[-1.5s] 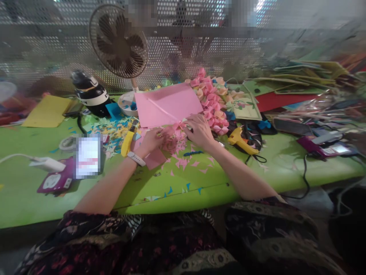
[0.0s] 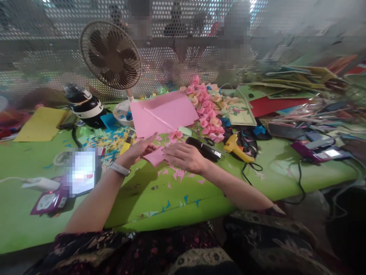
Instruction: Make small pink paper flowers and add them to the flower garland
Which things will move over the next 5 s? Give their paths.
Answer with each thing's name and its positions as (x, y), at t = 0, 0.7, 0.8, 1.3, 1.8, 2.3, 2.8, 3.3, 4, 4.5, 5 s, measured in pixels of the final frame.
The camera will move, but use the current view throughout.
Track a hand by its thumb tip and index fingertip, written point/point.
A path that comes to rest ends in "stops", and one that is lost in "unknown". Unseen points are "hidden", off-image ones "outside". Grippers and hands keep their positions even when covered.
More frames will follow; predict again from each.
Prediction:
small folded pink paper: (155, 157) (166, 149) (168, 145) (167, 140) (167, 141) (167, 143) (167, 144) (167, 141) stops
left hand: (158, 136)/(157, 151) (166, 144)/(168, 142) (166, 144)/(167, 143) (167, 146)/(169, 139) (169, 144)/(171, 139) (170, 145)/(170, 142) (171, 146)/(170, 147) (170, 146)/(170, 144) (169, 149)/(166, 149) (168, 146)/(164, 147) (165, 149)/(163, 148)
right hand: (168, 160)/(164, 159) (170, 154)/(164, 151) (169, 152)/(164, 150) (170, 144)/(173, 145) (173, 142)/(175, 144) (175, 140)/(178, 137) (172, 140)/(177, 143) (168, 145)/(172, 147) (166, 149)/(171, 151) (172, 146)/(175, 147) (167, 150)/(175, 152)

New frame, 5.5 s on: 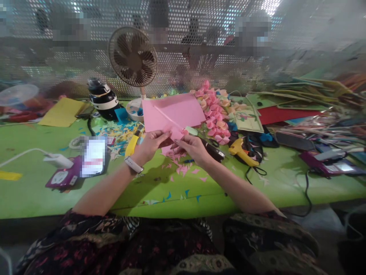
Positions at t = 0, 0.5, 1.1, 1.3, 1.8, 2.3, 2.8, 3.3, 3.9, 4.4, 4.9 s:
small folded pink paper: (177, 134) (170, 145) (171, 146) (171, 145) (171, 145) (174, 147) (171, 148) (171, 151) (172, 145) stops
left hand: (175, 133)/(171, 136) (172, 150)/(170, 152) (174, 153)/(176, 152) (175, 152)/(177, 151) (174, 150)/(177, 152) (174, 151)/(178, 153) (176, 154)/(176, 156) (175, 154)/(174, 156) (173, 149)/(171, 149) (172, 146)/(168, 146) (172, 147)/(168, 146)
right hand: (173, 142)/(175, 147) (172, 154)/(169, 154) (170, 147)/(175, 147) (169, 148)/(174, 148) (170, 148)/(174, 148) (175, 140)/(178, 145) (172, 144)/(177, 150) (170, 145)/(180, 153) (171, 145)/(178, 155) (214, 143)/(217, 145) (215, 138)/(216, 137)

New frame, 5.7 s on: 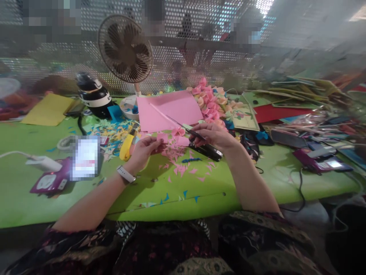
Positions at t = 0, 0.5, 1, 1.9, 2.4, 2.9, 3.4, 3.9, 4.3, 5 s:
small folded pink paper: (162, 138) (157, 134) (155, 134) (157, 135) (156, 135) (158, 135) (159, 136) (160, 138) (161, 139) (154, 133)
black-handled scissors: (193, 133) (174, 136) (173, 144) (174, 144) (174, 144) (175, 144) (175, 144) (176, 144) (176, 144) (172, 157)
left hand: (164, 141)/(161, 142) (160, 136)/(156, 137) (159, 135)/(156, 137) (162, 136)/(158, 139) (162, 137)/(159, 140) (160, 134)/(157, 138) (159, 134)/(156, 137) (160, 136)/(158, 138) (161, 137)/(159, 140) (149, 130)/(151, 130)
right hand: (193, 132)/(191, 132) (178, 145)/(181, 143) (173, 151)/(177, 149) (173, 151)/(177, 150) (171, 150)/(177, 150) (172, 149)/(179, 151) (172, 149)/(181, 151) (173, 150)/(180, 151) (173, 151)/(181, 152) (176, 161)/(180, 160)

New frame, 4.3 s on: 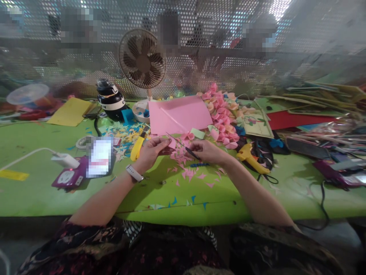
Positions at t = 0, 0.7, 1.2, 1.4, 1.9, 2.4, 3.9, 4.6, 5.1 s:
small folded pink paper: (172, 143) (165, 137) (172, 140) (172, 140) (171, 146) (170, 148) (174, 146) (177, 144) (178, 143)
black-handled scissors: (186, 148) (181, 161) (181, 168) stops
small pink paper cutout: (214, 134) (214, 134) (214, 134) (215, 134) (215, 134) (210, 132) (181, 143) hidden hidden
left hand: (172, 141)/(169, 143) (160, 133)/(162, 133) (170, 144)/(169, 139) (171, 147)/(169, 143) (176, 149)/(172, 147) (172, 152)/(170, 149) (175, 148)/(174, 147) (179, 150)/(177, 152) (180, 150)/(178, 150)
right hand: (183, 155)/(190, 156) (184, 165)/(189, 164) (192, 150)/(193, 151) (212, 133)/(214, 135) (219, 135)/(221, 134) (204, 135)/(209, 135) (183, 147)/(184, 148) (182, 146)/(186, 143) (180, 147)/(185, 146)

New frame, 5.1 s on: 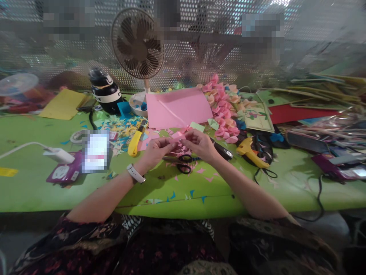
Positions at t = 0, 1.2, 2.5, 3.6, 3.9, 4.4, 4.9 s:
left hand: (179, 145)/(177, 145) (176, 142)/(176, 143) (178, 144)/(178, 144) (179, 146)/(180, 142) (180, 147)/(179, 135) (178, 145)/(175, 135) (181, 144)/(177, 146)
right hand: (179, 142)/(185, 140) (181, 149)/(175, 151) (180, 145)/(179, 146) (181, 141)/(183, 144) (184, 137)/(184, 139) (183, 136)/(185, 143) (179, 140)/(183, 145)

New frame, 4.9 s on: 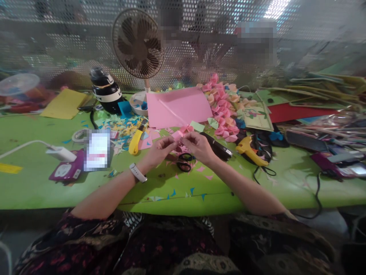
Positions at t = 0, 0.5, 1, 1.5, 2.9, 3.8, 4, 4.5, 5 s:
small folded pink paper: (177, 136) (178, 136) (167, 131) (168, 131) (166, 129) (169, 131) stops
black-handled scissors: (181, 162) (181, 162) (178, 160) (182, 159) (182, 143) stops
left hand: (181, 142)/(177, 144) (180, 143)/(176, 147) (169, 130)/(164, 131) (169, 131)/(163, 131) (168, 131)/(164, 133) (169, 133)/(167, 135) (169, 133)/(166, 135) stops
right hand: (180, 139)/(183, 144) (178, 141)/(182, 145) (184, 164)/(180, 158) (188, 163)/(185, 155) (177, 150)/(180, 147) (177, 148)/(182, 148) (177, 147)/(181, 148) (176, 148)/(183, 149) (177, 148)/(185, 149)

